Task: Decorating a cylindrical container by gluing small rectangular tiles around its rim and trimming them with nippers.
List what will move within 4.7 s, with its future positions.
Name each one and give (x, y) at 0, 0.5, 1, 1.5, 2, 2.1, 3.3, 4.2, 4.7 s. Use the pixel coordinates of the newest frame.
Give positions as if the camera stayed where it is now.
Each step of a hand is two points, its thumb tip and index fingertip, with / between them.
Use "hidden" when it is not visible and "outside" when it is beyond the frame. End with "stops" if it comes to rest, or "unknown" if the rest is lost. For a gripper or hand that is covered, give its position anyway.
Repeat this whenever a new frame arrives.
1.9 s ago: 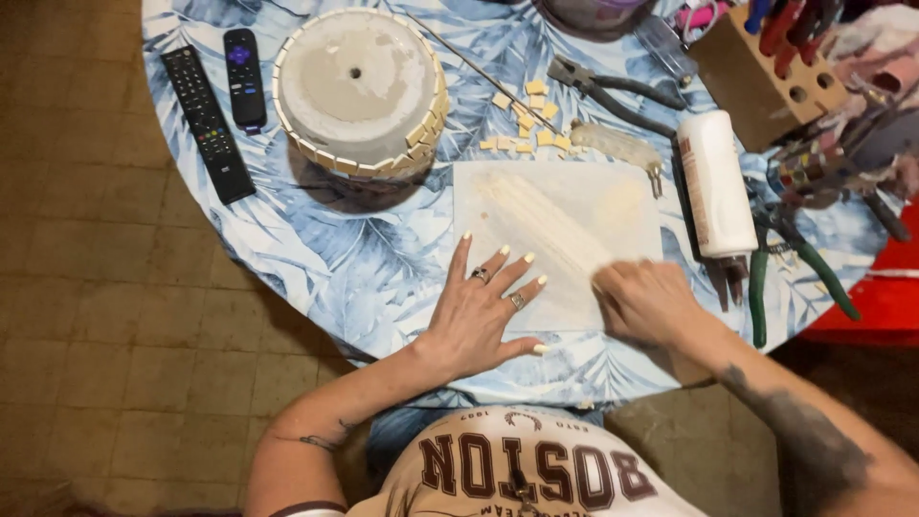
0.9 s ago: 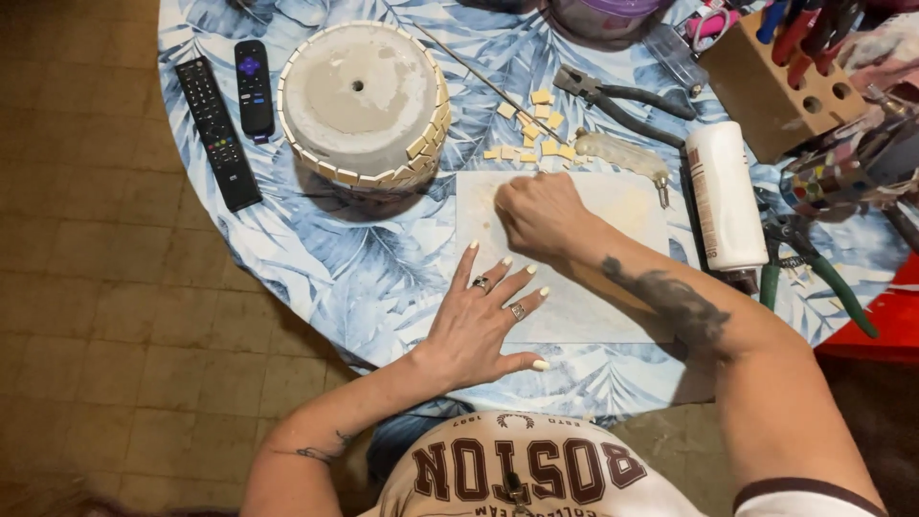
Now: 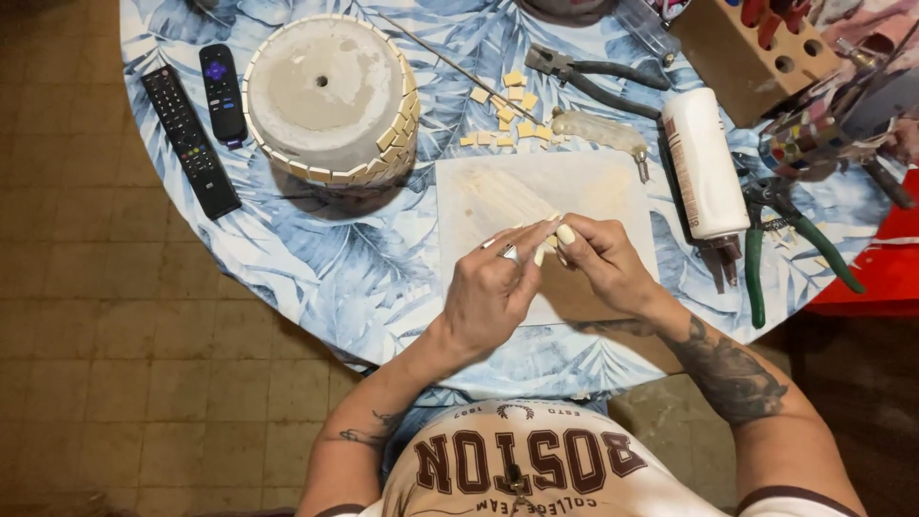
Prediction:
small cream mosaic tile: (553, 240) (546, 244) hidden hidden hidden hidden (563, 246) (553, 254) (549, 258)
left hand: (529, 259)/(553, 219) (538, 256)/(547, 226) (531, 323)/(532, 277) (543, 352)/(531, 279) (542, 353)/(530, 280) (541, 353)/(532, 279) (540, 271)/(549, 230) (542, 269)/(556, 237) (547, 269)/(550, 244)
right hand: (561, 231)/(568, 265) (551, 233)/(553, 268) (586, 275)/(590, 275) (562, 268)/(572, 263) (495, 203)/(505, 203) (560, 263)/(570, 262) (571, 235)/(572, 269) (555, 236)/(557, 265) (555, 249)/(551, 275)

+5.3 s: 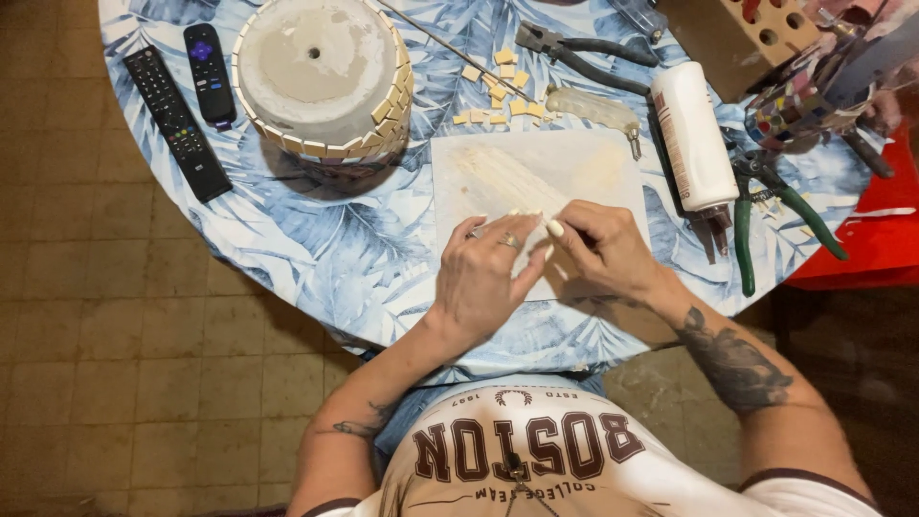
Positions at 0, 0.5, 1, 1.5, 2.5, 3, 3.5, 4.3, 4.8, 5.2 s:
left hand: (546, 251)/(537, 224) (535, 301)/(524, 250) (540, 309)/(525, 247) (541, 317)/(524, 250) (541, 322)/(526, 251) (539, 328)/(527, 251) (540, 332)/(527, 252) (551, 275)/(541, 232) (544, 232)/(555, 200) (540, 234)/(548, 202)
right hand: (549, 221)/(560, 243) (498, 191)/(510, 192) (576, 247)/(587, 250) (572, 254)/(585, 253) (471, 164)/(482, 168) (540, 224)/(547, 226) (593, 262)/(602, 270) (585, 227)/(587, 246) (561, 196)/(560, 233) (553, 203)/(555, 235)

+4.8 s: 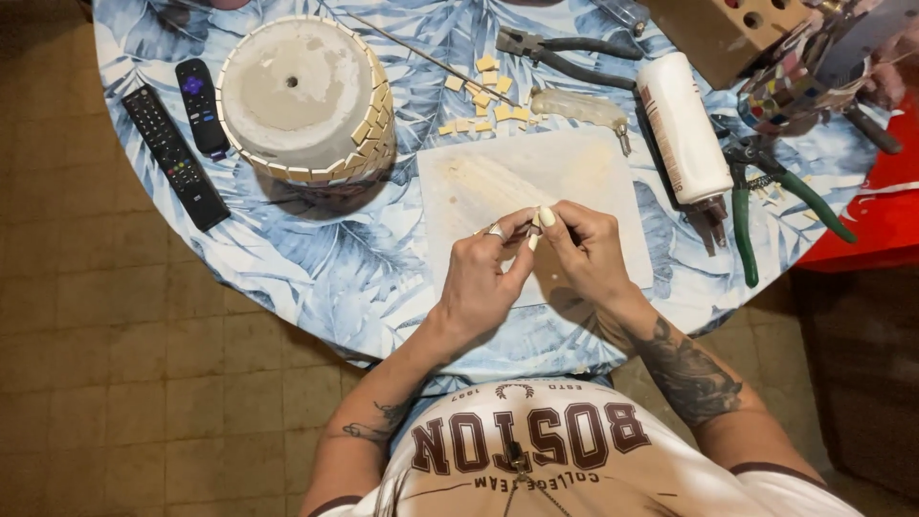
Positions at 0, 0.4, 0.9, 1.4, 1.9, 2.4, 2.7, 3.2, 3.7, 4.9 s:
left hand: (528, 242)/(537, 209) (525, 244)/(530, 211) (498, 287)/(510, 259) (514, 310)/(508, 260) (516, 327)/(506, 260) (518, 331)/(507, 264) (516, 324)/(507, 262) (525, 252)/(531, 212) (515, 298)/(523, 265) (526, 331)/(521, 266)
right hand: (541, 205)/(544, 242) (536, 212)/(541, 243) (544, 243)/(555, 246) (578, 265)/(582, 269) (508, 225)/(515, 225) (455, 185)/(462, 185) (601, 272)/(606, 276) (537, 209)/(538, 241) (581, 258)/(589, 265) (551, 242)/(564, 244)

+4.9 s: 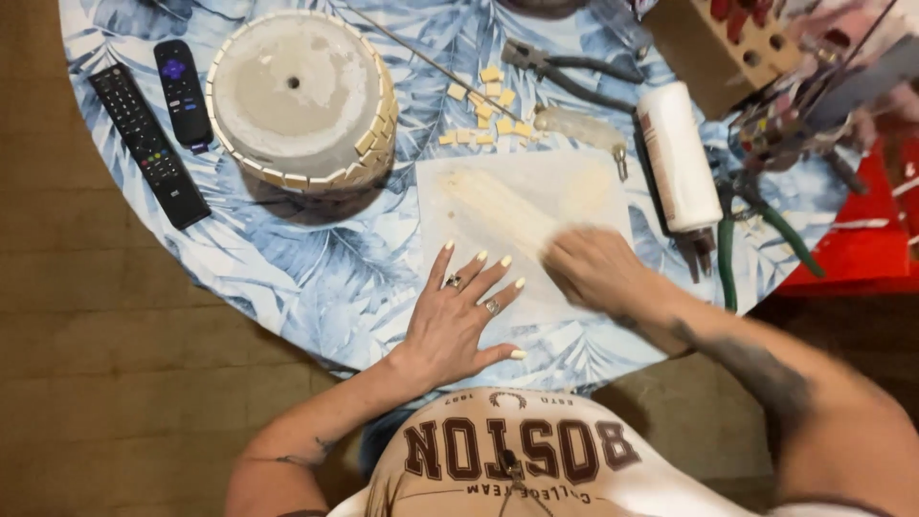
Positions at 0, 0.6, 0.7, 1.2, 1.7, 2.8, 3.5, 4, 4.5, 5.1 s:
left hand: (523, 353)/(520, 286) (523, 353)/(517, 285) (522, 353)/(516, 287) (524, 276)/(530, 231) (519, 270)/(535, 241) (526, 337)/(515, 282) (524, 351)/(515, 282) stops
right hand: (549, 262)/(561, 265) (516, 240)/(527, 239) (581, 276)/(588, 278) (547, 235)/(539, 263) (548, 234)/(540, 261) (551, 273)/(561, 270) (545, 266)/(555, 266) (584, 292)/(595, 293) (508, 229)/(521, 229) (478, 205)/(488, 206)

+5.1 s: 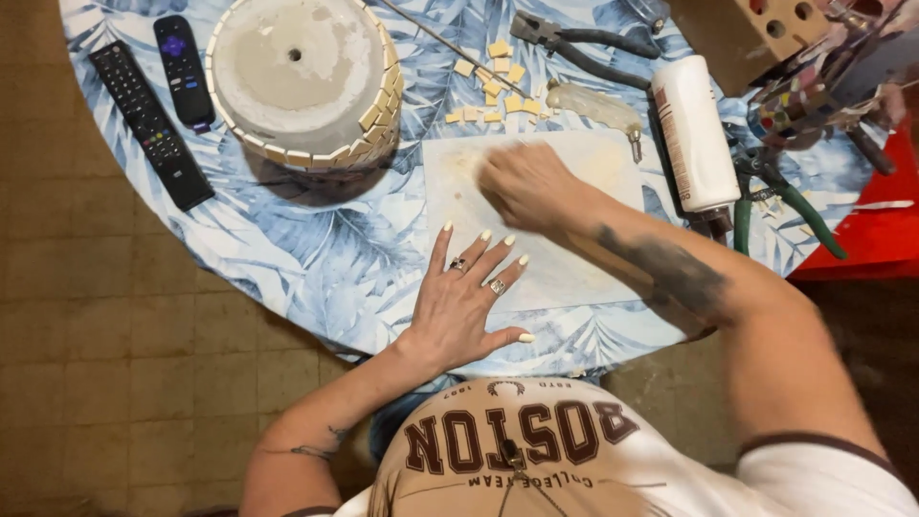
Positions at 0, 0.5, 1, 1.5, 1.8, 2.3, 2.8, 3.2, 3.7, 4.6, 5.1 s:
left hand: (533, 336)/(523, 264) (534, 337)/(524, 265) (555, 309)/(540, 245) (538, 259)/(546, 214) (531, 259)/(545, 224) (534, 262)/(542, 231) (544, 277)/(535, 236) (530, 314)/(524, 271) (526, 323)/(521, 271) (538, 296)/(541, 248) (530, 259)/(553, 221)
right hand: (485, 185)/(495, 186) (473, 176)/(485, 178) (590, 260)/(600, 260) (558, 217)/(554, 249) (556, 222)/(558, 257) (559, 222)/(558, 260) (555, 246)/(562, 269) (548, 241)/(559, 242) (586, 272)/(597, 271) (588, 251)/(595, 272) (561, 233)/(556, 267)

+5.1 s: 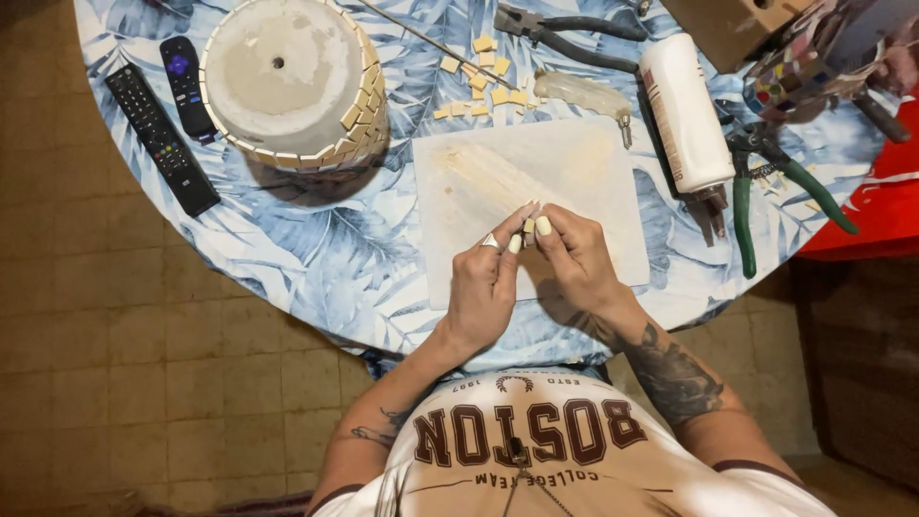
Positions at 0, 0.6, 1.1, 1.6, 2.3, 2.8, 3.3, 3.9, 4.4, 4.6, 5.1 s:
white glue bottle with dark nozzle: (685, 116) (685, 116) (685, 116) (681, 111) (728, 124) (724, 134) (723, 140) (730, 151) (733, 153) (724, 155) (676, 113)
left hand: (508, 244)/(529, 206) (531, 257)/(522, 229) (528, 263)/(518, 258) (521, 253)/(517, 238) (526, 244)/(512, 239) (525, 245)/(511, 243) (526, 246)/(512, 245) (524, 246)/(508, 249) (524, 246)/(505, 254) (523, 247)/(507, 252) (486, 236)/(486, 249)
right hand: (538, 218)/(537, 252) (545, 237)/(552, 241) (541, 260)/(552, 267) (674, 145)/(752, 118) (665, 187)/(683, 120) (653, 189)/(710, 118) (653, 193)/(709, 124) (669, 203)/(760, 136) (673, 204)/(772, 142) (660, 208)/(765, 141) (665, 150)/(728, 141)

